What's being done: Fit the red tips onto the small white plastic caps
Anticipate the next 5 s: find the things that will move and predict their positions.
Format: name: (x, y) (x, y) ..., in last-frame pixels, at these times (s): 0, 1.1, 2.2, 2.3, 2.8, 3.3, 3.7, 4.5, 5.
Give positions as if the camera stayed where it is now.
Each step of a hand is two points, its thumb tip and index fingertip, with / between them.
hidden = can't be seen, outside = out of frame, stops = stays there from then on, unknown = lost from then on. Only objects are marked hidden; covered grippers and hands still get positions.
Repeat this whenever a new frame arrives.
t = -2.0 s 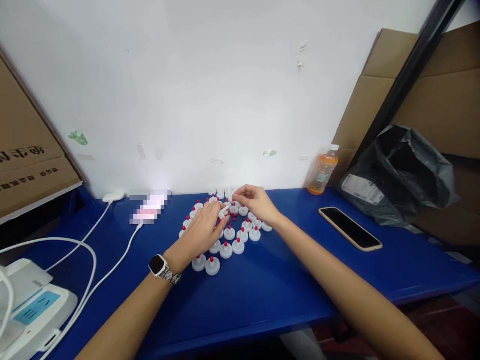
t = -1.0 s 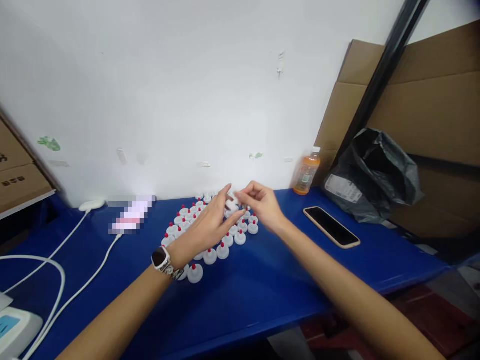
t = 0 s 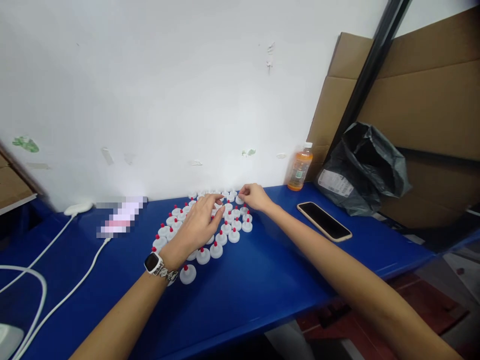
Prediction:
white plastic cap: (239, 199) (197, 216) (200, 218) (199, 217) (185, 193) (186, 202) hidden hidden hidden
white plastic cap: hidden hidden hidden hidden hidden hidden (180, 203) (180, 202) (187, 218)
left hand: (225, 207)/(225, 198) (202, 221)/(204, 219) (207, 224)/(209, 214) (207, 223)/(210, 211) (177, 207)/(179, 202) (172, 211)/(176, 213) (172, 212)/(175, 214) (183, 214)/(181, 198) (192, 222)/(194, 218)
right hand: (240, 197)/(239, 197) (211, 217)/(211, 215) (203, 212)/(212, 213) (203, 211)/(212, 213) (190, 187)/(190, 188) (182, 196)/(183, 197) (182, 198)/(180, 199) (182, 194)/(186, 198) (213, 231)/(211, 231)

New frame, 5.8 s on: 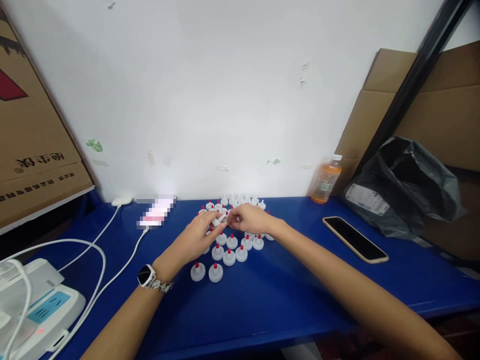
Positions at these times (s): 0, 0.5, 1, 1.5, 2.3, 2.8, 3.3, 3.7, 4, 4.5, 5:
white plastic cap: (221, 218) (228, 220) (229, 216) (261, 197) hidden hidden hidden hidden hidden hidden hidden
white plastic cap: hidden hidden hidden hidden (262, 204) (232, 216) (220, 217) (228, 219) (230, 218) (232, 219) (239, 233)
left hand: (227, 224)/(226, 225) (234, 226)/(233, 222) (232, 221)/(229, 199) (246, 214)/(246, 199) (245, 215)/(245, 220) (238, 219)/(236, 214) (227, 220)/(226, 219) (235, 225)/(235, 215) (235, 226)/(236, 213) (239, 226)/(237, 207) (224, 219)/(228, 215)
right hand: (233, 227)/(229, 226) (231, 212)/(236, 216) (232, 207)/(235, 215) (265, 193)/(268, 197) (264, 201)/(265, 200) (239, 210)/(237, 210) (239, 221)/(238, 224) (236, 205)/(240, 209) (235, 207)/(239, 211) (234, 211)/(242, 215) (239, 222)/(240, 224)

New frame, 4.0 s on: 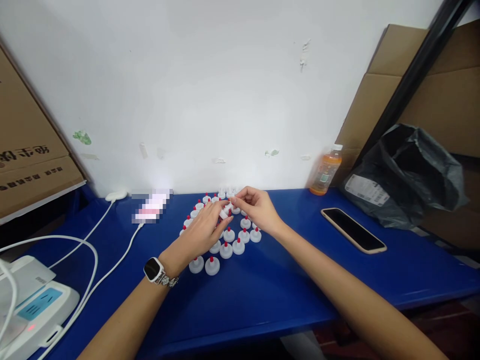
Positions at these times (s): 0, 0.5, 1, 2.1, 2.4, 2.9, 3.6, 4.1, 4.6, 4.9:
white plastic cap: (225, 211) (227, 212) (236, 226) hidden hidden hidden hidden hidden hidden hidden
white plastic cap: hidden hidden (222, 211) (214, 208) (214, 209) (218, 210) (220, 211) (213, 189) (220, 195) hidden
left hand: (231, 219)/(232, 206) (234, 219)/(233, 200) (219, 212)/(224, 208) (218, 213)/(218, 203) (218, 214)/(218, 204) (223, 217)/(224, 207) (226, 216)/(229, 206) (204, 206)/(202, 198) (207, 208)/(208, 205) (211, 208)/(212, 202)
right hand: (230, 200)/(235, 204) (229, 204)/(237, 208) (235, 215)/(237, 217) (229, 212)/(229, 215) (231, 214)/(231, 217) (227, 201)/(227, 200) (223, 204)/(235, 208) (216, 185)/(215, 185) (218, 189)/(219, 189) (224, 186)/(224, 186)

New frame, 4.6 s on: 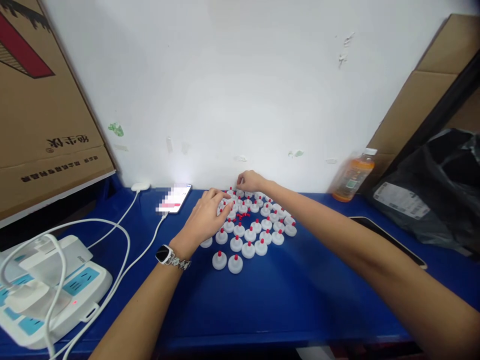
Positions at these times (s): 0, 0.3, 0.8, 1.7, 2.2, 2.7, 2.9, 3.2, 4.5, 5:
white plastic cap: hidden (248, 191) (240, 187) (241, 206) (247, 209) (248, 207) (245, 204) (245, 200) (241, 190) hidden
left hand: (232, 204)/(232, 201) (237, 204)/(236, 198) (237, 204)/(238, 191) (246, 213)/(245, 203) (252, 216)/(255, 207) (254, 213)/(252, 193) (252, 206)/(253, 193) (247, 191)/(252, 202) (223, 190)/(225, 185) (223, 189)/(226, 190)
right hand: (238, 187)/(238, 186) (245, 183)/(244, 184) (242, 185)/(242, 186) (253, 209)/(253, 209) (256, 202)/(258, 203) (254, 199)/(258, 206) (252, 195)/(257, 203) (247, 186)/(251, 194) (244, 188)/(243, 187) (239, 185)/(241, 183)

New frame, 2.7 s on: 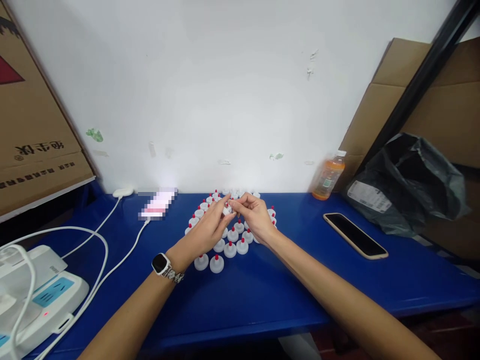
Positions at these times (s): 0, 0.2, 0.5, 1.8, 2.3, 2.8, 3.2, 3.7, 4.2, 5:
white plastic cap: (227, 209) (224, 206) (222, 202) (226, 193) hidden hidden hidden hidden hidden hidden
white plastic cap: hidden hidden hidden hidden (223, 192) (218, 207) (222, 208) (223, 209) (232, 212) (233, 206)
left hand: (233, 215)/(233, 195) (230, 208)/(234, 195) (224, 194)/(230, 204) (203, 193)/(206, 189) (203, 193)/(207, 194) (226, 211)/(226, 201) (226, 213)/(226, 206) (228, 215)/(228, 208) (235, 219)/(238, 207) (237, 218)/(231, 190)
right hand: (231, 202)/(237, 208) (229, 198)/(235, 204) (222, 190)/(229, 197) (228, 190)/(227, 190) (225, 188)/(227, 186) (223, 196)/(226, 204) (235, 211)/(234, 209) (234, 204)/(233, 204) (236, 203)/(239, 207) (238, 201)/(243, 204)

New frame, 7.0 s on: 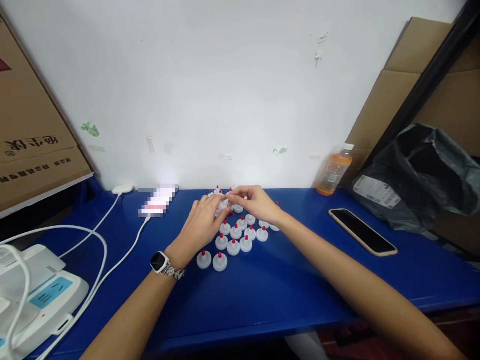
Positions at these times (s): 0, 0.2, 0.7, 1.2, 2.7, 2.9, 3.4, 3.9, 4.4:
white plastic cap: (223, 203) (221, 203) (219, 205) (228, 206) (242, 211) (242, 212) (242, 212) (242, 212) hidden
white plastic cap: hidden hidden hidden hidden hidden hidden (234, 187) (227, 201) (221, 201)
right hand: (230, 196)/(228, 199) (233, 209)/(230, 209) (231, 206)/(230, 207) (234, 201)/(236, 202) (241, 208)/(242, 207) (241, 207)/(242, 206) (236, 183)/(236, 183) (233, 192)/(232, 194) (232, 214)/(233, 214)

